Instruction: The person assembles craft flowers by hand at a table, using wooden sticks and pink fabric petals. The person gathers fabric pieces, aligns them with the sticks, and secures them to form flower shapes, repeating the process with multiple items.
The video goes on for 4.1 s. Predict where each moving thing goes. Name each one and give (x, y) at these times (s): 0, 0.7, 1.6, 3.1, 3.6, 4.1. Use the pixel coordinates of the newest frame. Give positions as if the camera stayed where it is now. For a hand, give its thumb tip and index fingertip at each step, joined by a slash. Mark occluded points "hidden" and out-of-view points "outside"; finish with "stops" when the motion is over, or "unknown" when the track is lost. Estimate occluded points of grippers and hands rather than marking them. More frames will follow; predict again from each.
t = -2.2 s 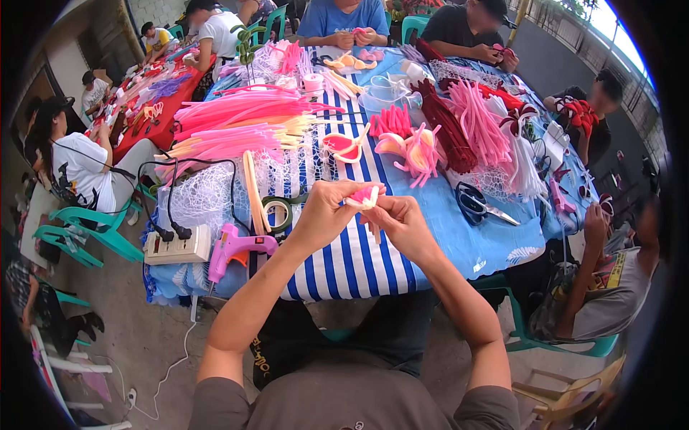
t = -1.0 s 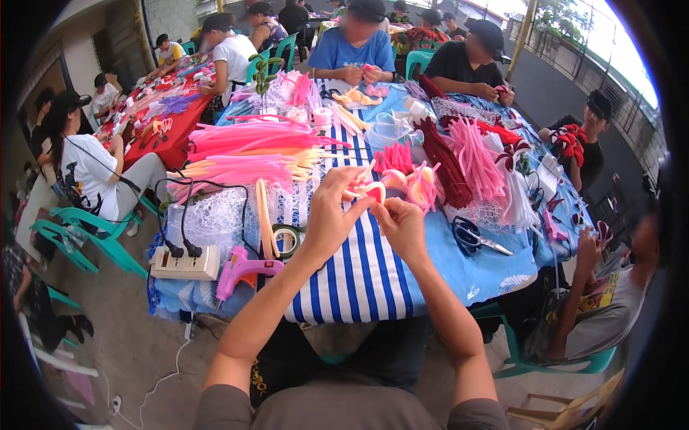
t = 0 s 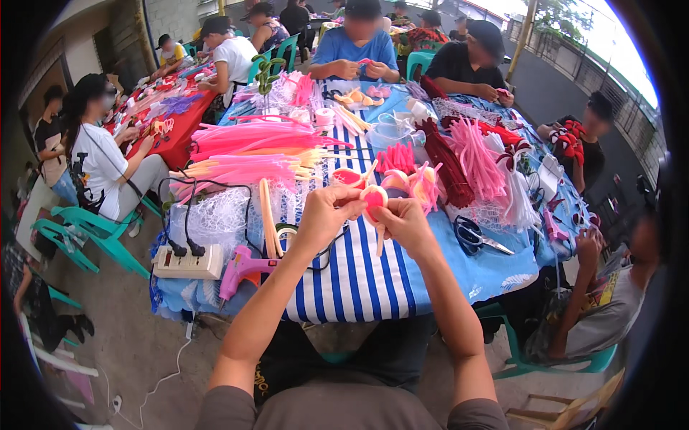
pink and cream pipe-cleaner petal: (375, 201) (376, 207) (371, 200) (368, 202) (362, 193) (361, 187)
left hand: (362, 206)/(362, 195) (366, 204)/(366, 201) (357, 197)/(355, 194) (369, 202)/(370, 190) (358, 186)/(355, 178) (370, 203)/(371, 204)
right hand: (371, 206)/(367, 219) (368, 215)/(373, 234) (363, 209)/(364, 225) (363, 212)/(366, 229) (365, 220)/(365, 229) (372, 221)/(368, 223)

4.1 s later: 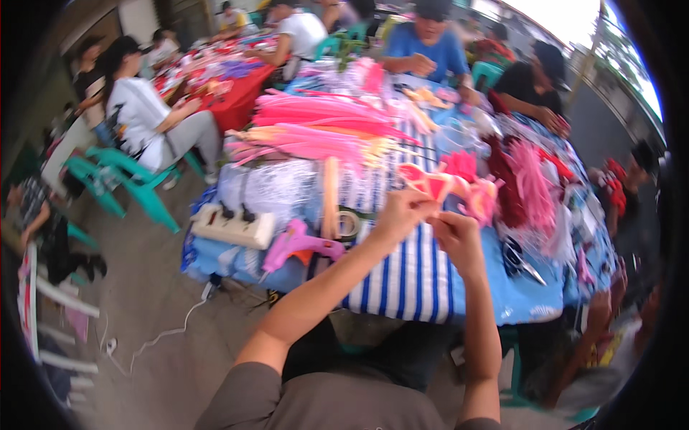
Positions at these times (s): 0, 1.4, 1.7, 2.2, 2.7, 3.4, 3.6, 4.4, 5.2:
pink and cream pipe-cleaner petal: (436, 188) (421, 178) (428, 186) (432, 167) (421, 176) stops
left hand: (436, 205)/(435, 207) (425, 196)/(425, 199) (430, 202)/(432, 205) (424, 269)/(425, 252) (420, 279)/(422, 263) (422, 278)/(424, 262) (420, 278)/(420, 265) (423, 278)/(424, 264) (325, 153)/(330, 152)
right hand: (433, 223)/(428, 224) (431, 221)/(423, 224) (427, 222)/(421, 226) (447, 191)/(445, 198) (432, 196)/(438, 199) (388, 191)/(388, 189) (418, 152)/(413, 149) (469, 153)/(472, 151) (486, 122)/(484, 116)

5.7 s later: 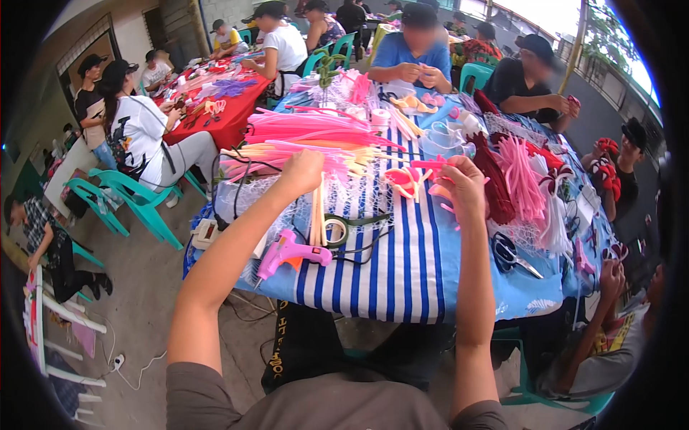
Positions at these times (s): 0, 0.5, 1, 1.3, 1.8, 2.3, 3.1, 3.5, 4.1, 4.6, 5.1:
long folded cream pipe cleaner: (318, 207) (315, 200) (309, 172) (388, 163) (432, 198) (421, 200) (412, 198) (419, 199) (433, 201) (430, 204) (402, 204)
short pink pipe cleaner: (428, 164) (447, 161) (470, 163) (470, 157) (423, 167) (416, 170) (428, 187) (431, 192) (456, 160) (460, 164) (425, 141)
left hand: (314, 171)/(312, 167) (314, 161)/(315, 159) (314, 140)/(313, 137) (391, 125)/(387, 121) (418, 166)/(414, 164) (418, 175)/(416, 170) (411, 170)/(409, 168) (419, 180)/(417, 166) (440, 186)/(440, 175) (439, 180)/(439, 170) (412, 163)/(415, 162)
right hand: (444, 166)/(445, 162) (461, 168)/(461, 162) (474, 172)/(474, 158) (476, 168)/(473, 160) (436, 173)/(434, 168) (422, 186)/(423, 186) (433, 188)/(434, 188) (430, 187)/(431, 189) (453, 168)/(453, 173) (456, 167)/(455, 177) (450, 126)/(448, 137)

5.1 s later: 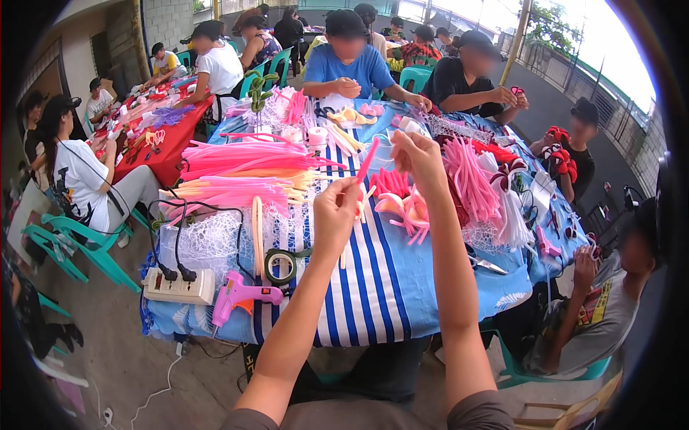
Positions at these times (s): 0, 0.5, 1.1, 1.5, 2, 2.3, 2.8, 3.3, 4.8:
long folded cream pipe cleaner: (349, 231) (358, 233) (361, 239) (353, 236) (362, 225) hidden hidden hidden (345, 220)
short pink pipe cleaner: (367, 160) (355, 160) (362, 168) (357, 166) (382, 170) (393, 175) (381, 166) (406, 183) (339, 150)
short pink pipe cleaner: hidden hidden (411, 168) (371, 207) (384, 208) (388, 208) (383, 216) (423, 192) (322, 156)
left hand: (356, 185)/(359, 183) (356, 187)/(358, 184) (364, 190)/(367, 189) (358, 188)/(362, 186) (372, 195)/(370, 184) (377, 200)/(370, 182) (372, 197)/(370, 189) (392, 214)/(391, 195) (342, 177)/(345, 171)
right hand: (394, 140)/(392, 151) (382, 172)/(384, 171) (413, 170)/(412, 165) (381, 223)/(379, 220) (385, 216)/(388, 218) (386, 213)/(389, 214) (389, 222)/(391, 220) (409, 202)/(409, 204) (384, 171)/(386, 168)

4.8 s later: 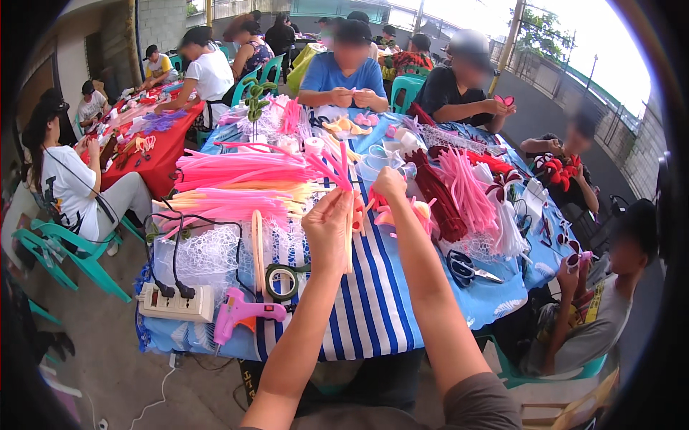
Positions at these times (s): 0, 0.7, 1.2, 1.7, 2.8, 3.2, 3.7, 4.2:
long folded cream pipe cleaner: (349, 234) (355, 244) (361, 253) (358, 247) (339, 258) (332, 263) (333, 269) hidden
short pink pipe cleaner: (343, 163) (343, 171) (361, 180) (371, 177) (393, 182) (401, 190) (397, 193) (396, 201)
short pink pipe cleaner: (325, 170) (334, 174) (343, 183) (355, 179) (375, 182) (385, 188) (387, 194) (388, 203)
short pink pipe cleaner: hidden (404, 183) (379, 222) (375, 225) (380, 218) (406, 194) (404, 194) (405, 204)
left hand: (346, 192)/(349, 185) (350, 198)/(350, 196) (357, 204)/(361, 202) (362, 203)/(365, 200) (375, 211)/(376, 206) (379, 216)/(379, 212) stops
right hand: (381, 182)/(382, 179) (408, 185)/(409, 180) (384, 228)/(377, 226) (383, 231)/(373, 229) (385, 213)/(384, 215) (396, 205)/(397, 210) (391, 208)/(392, 212) (384, 212)/(383, 217)

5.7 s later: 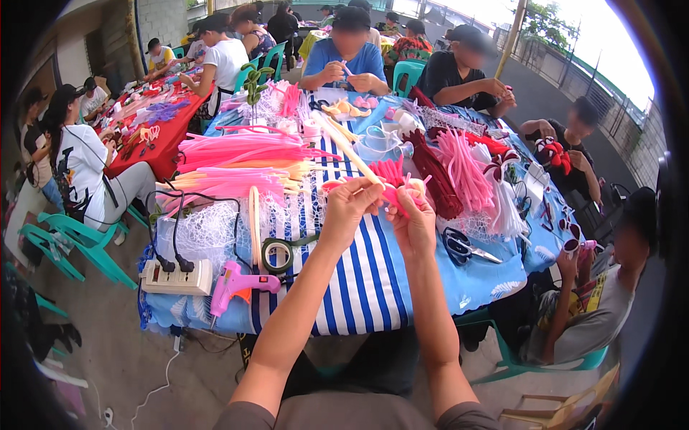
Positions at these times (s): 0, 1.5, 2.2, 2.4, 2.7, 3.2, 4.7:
long folded cream pipe cleaner: (347, 149) (420, 159) (423, 162) (423, 164) (416, 157) (411, 153) (389, 153)
short pink pipe cleaner: (395, 200) (394, 224) (388, 225) (386, 227) (383, 220) (382, 228) (376, 227)
short pink pipe cleaner: (392, 202) (389, 226) (381, 227) (380, 227) (379, 224) (376, 232) (369, 230)
short pink pipe cleaner: (401, 204) (404, 223) (396, 230) (394, 230) (395, 216) (387, 229) (381, 232)
left hand: (378, 188)/(382, 183) (389, 212)/(386, 207) (386, 199)/(386, 193) (390, 203)/(388, 194) (386, 206)/(387, 195) (390, 214)/(392, 193) (385, 202)/(383, 196)
right hand: (402, 190)/(401, 192) (392, 189)/(393, 197) (393, 191)/(392, 194) (394, 192)/(391, 193) (393, 192)/(391, 196) (396, 193)/(394, 195) (383, 215)/(386, 218)

